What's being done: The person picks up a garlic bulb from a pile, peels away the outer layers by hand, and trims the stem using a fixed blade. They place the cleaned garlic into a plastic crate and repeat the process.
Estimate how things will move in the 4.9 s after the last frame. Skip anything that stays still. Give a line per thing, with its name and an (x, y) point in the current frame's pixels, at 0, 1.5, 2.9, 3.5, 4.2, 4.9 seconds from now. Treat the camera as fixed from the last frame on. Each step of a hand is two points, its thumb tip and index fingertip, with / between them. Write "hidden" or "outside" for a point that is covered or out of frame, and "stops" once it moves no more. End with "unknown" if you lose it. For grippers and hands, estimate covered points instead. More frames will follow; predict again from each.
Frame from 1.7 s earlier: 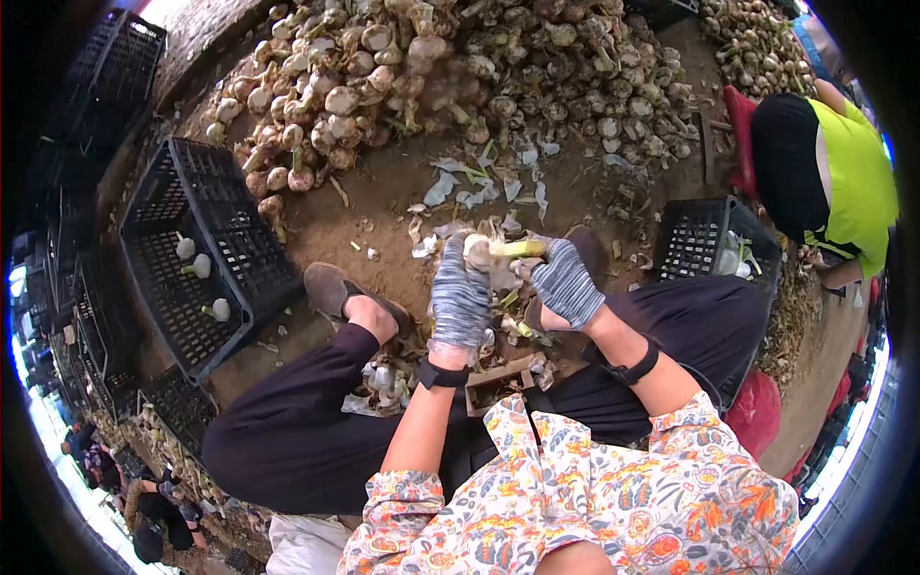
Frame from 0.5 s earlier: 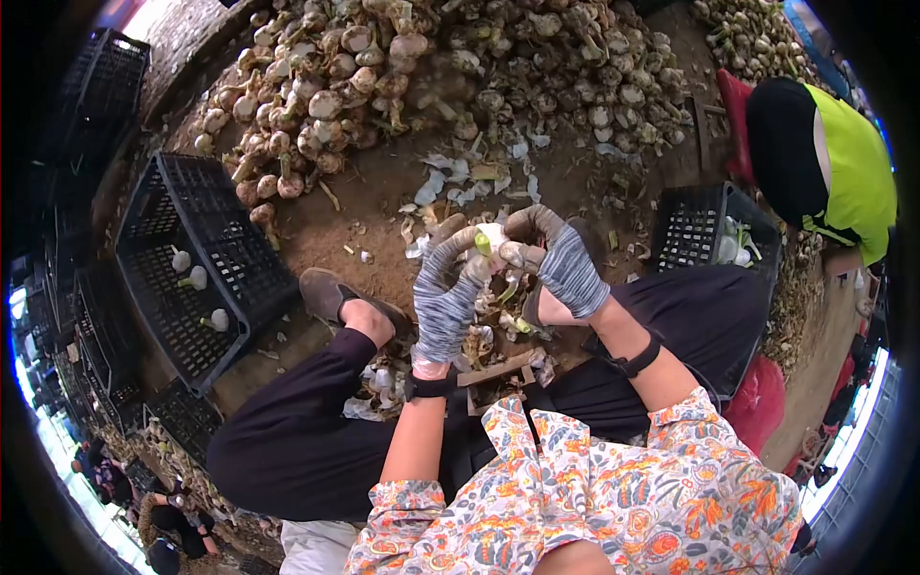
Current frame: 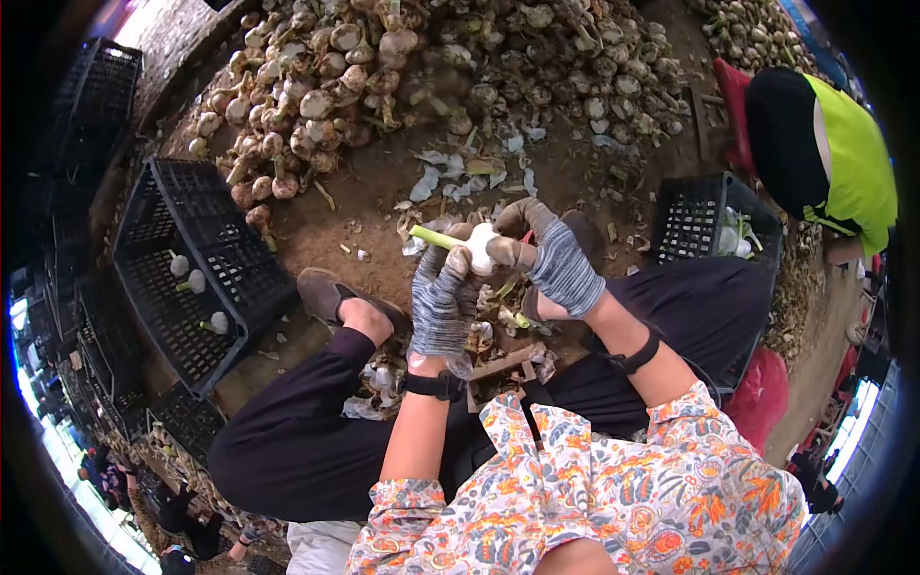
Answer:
garlic bulb with green stem: hidden hidden hidden hidden (604, 55) (482, 218)
left hand: (461, 251)/(462, 230) (447, 253)/(456, 230) (450, 244)/(461, 238) (459, 236)/(481, 241) (446, 233)/(461, 232) (499, 247)/(466, 188)
right hand: (500, 243)/(500, 227) (509, 251)/(498, 211) (499, 236)/(497, 239) (490, 264)/(486, 220) (601, 53)/(612, 40) (525, 188)/(514, 182)

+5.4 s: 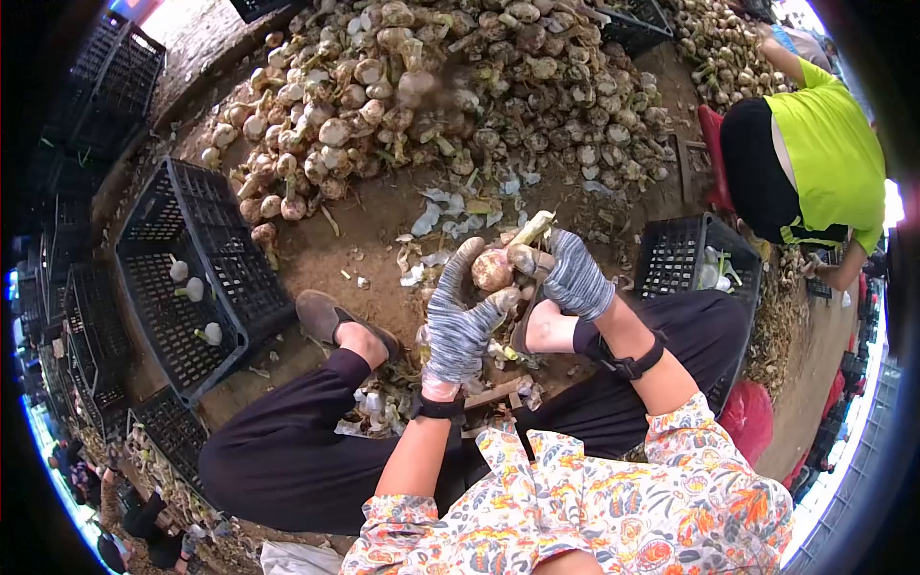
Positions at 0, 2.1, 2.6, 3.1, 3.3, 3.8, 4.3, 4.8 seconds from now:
garlic bulb with green stem: (493, 269) (474, 266) (689, 232) (649, 245) (633, 250) stops
garlic bulb with green stem: hidden hidden hidden hidden (548, 101) (503, 259) (498, 264) (470, 278)
left hand: (514, 295)/(479, 244) (453, 260)/(458, 257) (496, 257)/(502, 249) (464, 248)/(470, 242) (476, 245)/(465, 228) (522, 279)/(495, 235) (511, 282)/(486, 236) (440, 251)/(469, 269)
right hand: (516, 256)/(511, 244) (549, 214)/(542, 209) (683, 208)/(696, 214) (588, 95)/(603, 92) (570, 110)/(574, 105) (518, 244)/(512, 240) (521, 255)/(516, 242) (500, 299)/(494, 284)

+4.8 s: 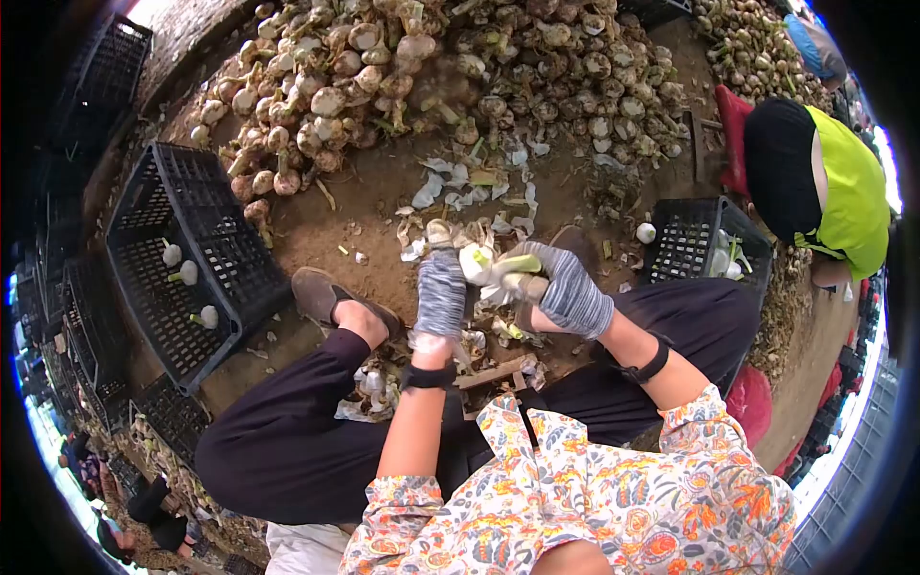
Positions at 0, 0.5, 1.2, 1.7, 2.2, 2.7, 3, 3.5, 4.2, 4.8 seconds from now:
garlic bulb with green stem: (645, 233) (645, 233) (645, 233) (645, 233) (686, 218) (724, 203) hidden hidden hidden hidden
garlic bulb with green stem: (476, 262) (493, 262) (481, 239) (506, 248) hidden hidden hidden hidden hidden hidden
garlic bulb with long green stem: hidden hidden hidden hidden hidden hidden hidden hidden (506, 199) (489, 222)
left hand: (443, 232)/(474, 250) (487, 264)/(488, 250) (461, 250)/(468, 239) (482, 253)/(483, 245) (470, 224)/(444, 198) (500, 247)/(498, 226) (492, 198)/(485, 196) (455, 192)/(447, 184) (519, 228)/(486, 178) (457, 205)/(493, 218)
right hand: (509, 286)/(502, 269) (542, 237)/(526, 236) (517, 246)/(518, 232) (505, 253)/(500, 222) (645, 223)/(652, 215) (743, 204)/(744, 199) (690, 201)/(692, 189) (470, 135)/(480, 131) (532, 184)/(521, 178) (527, 226)/(521, 211)

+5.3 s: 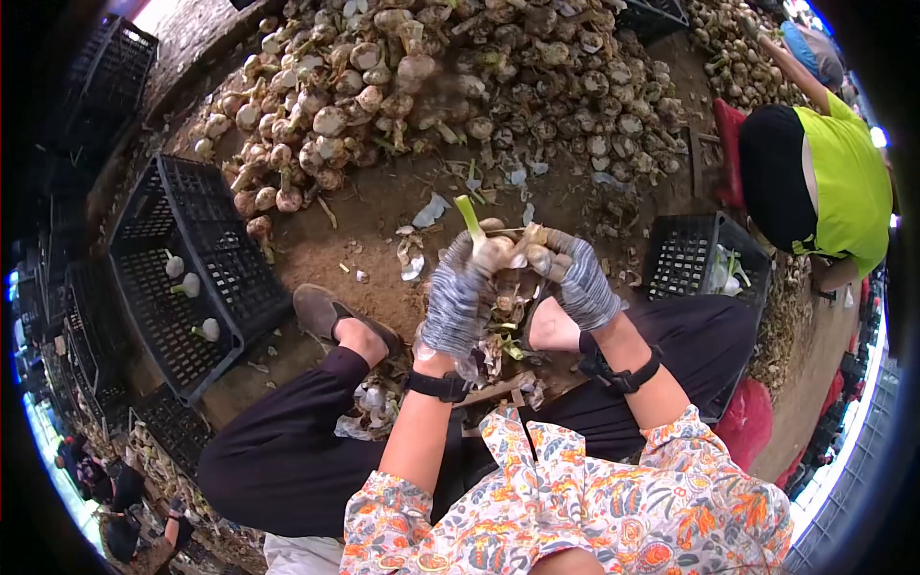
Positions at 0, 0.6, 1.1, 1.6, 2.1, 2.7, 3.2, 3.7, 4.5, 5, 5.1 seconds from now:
garlic bulb with long green stem: (492, 252) (510, 266) (501, 253) (510, 260) (508, 260) (497, 254) (507, 234) (508, 256) (513, 262) (522, 268) (521, 259)
left hand: (488, 245)/(498, 227) (526, 286)/(504, 239) (499, 271)/(493, 227) (514, 274)/(503, 238) (497, 250)/(504, 234) (494, 248)/(485, 228) (485, 241)/(487, 217) (489, 256)/(487, 240) (495, 266)/(500, 245) (509, 270)/(514, 252) (499, 261)/(500, 245)
right hand: (534, 251)/(523, 243) (530, 257)/(522, 243) (561, 232)/(558, 214) (529, 250)/(524, 239) (531, 255)/(525, 236) (521, 270)/(518, 255) (541, 259)/(532, 243) (589, 218)/(573, 216) (537, 262)/(538, 247) (539, 250)/(537, 240) (556, 242)/(552, 237)

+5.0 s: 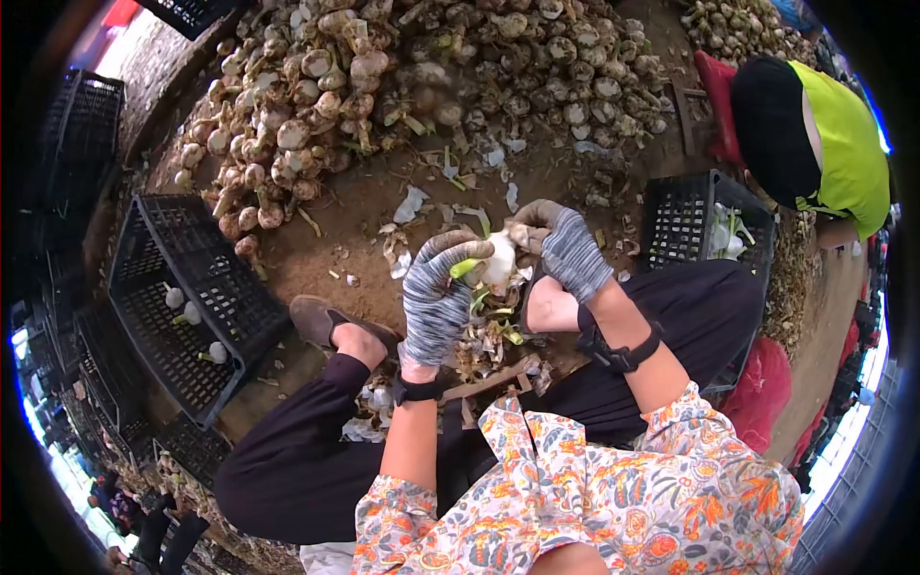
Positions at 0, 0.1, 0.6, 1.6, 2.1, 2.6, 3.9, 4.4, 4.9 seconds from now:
garlic bulb with long green stem: (496, 259) (489, 252) (485, 252) (600, 211) hidden hidden hidden hidden hidden
garlic bulb with pale stem: hidden hidden hidden hidden hidden (558, 144) (550, 276) (554, 277) (529, 272)
left hand: (480, 265)/(481, 246) (466, 257)/(464, 240) (463, 250)/(462, 236) (504, 225)/(487, 199) (455, 103)/(443, 72) (572, 129)/(552, 124) (550, 305)/(551, 272) (540, 312)/(533, 276) (557, 313)/(509, 250)
right hand: (514, 236)/(512, 226) (533, 225)/(529, 220) (508, 242)/(508, 227) (592, 229)/(592, 198) (712, 196)/(708, 187) (597, 197)/(584, 199) (546, 256)/(520, 247) (554, 265)/(527, 255) (531, 272)/(513, 241)

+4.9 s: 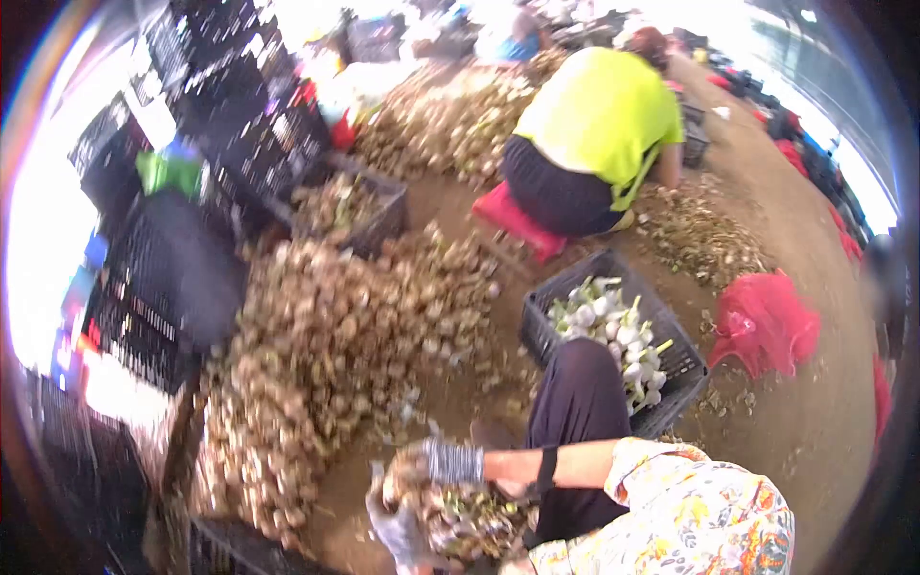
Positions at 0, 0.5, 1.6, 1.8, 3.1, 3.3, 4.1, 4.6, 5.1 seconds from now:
left hand: (412, 493)/(380, 478) (411, 496)/(378, 478) (374, 497)/(380, 482) (373, 494)/(391, 479) (388, 492)/(388, 484) (394, 491)/(389, 484) (397, 494)/(389, 487) (371, 497)/(379, 484) (393, 497)/(398, 480)
right hand: (413, 479)/(391, 471) (399, 478)/(397, 466) (414, 484)/(405, 476) (419, 478)/(407, 471) (404, 476)/(408, 476) (408, 484)/(404, 473) (411, 473)/(408, 466) (415, 475)/(391, 460) (410, 480)/(412, 472)

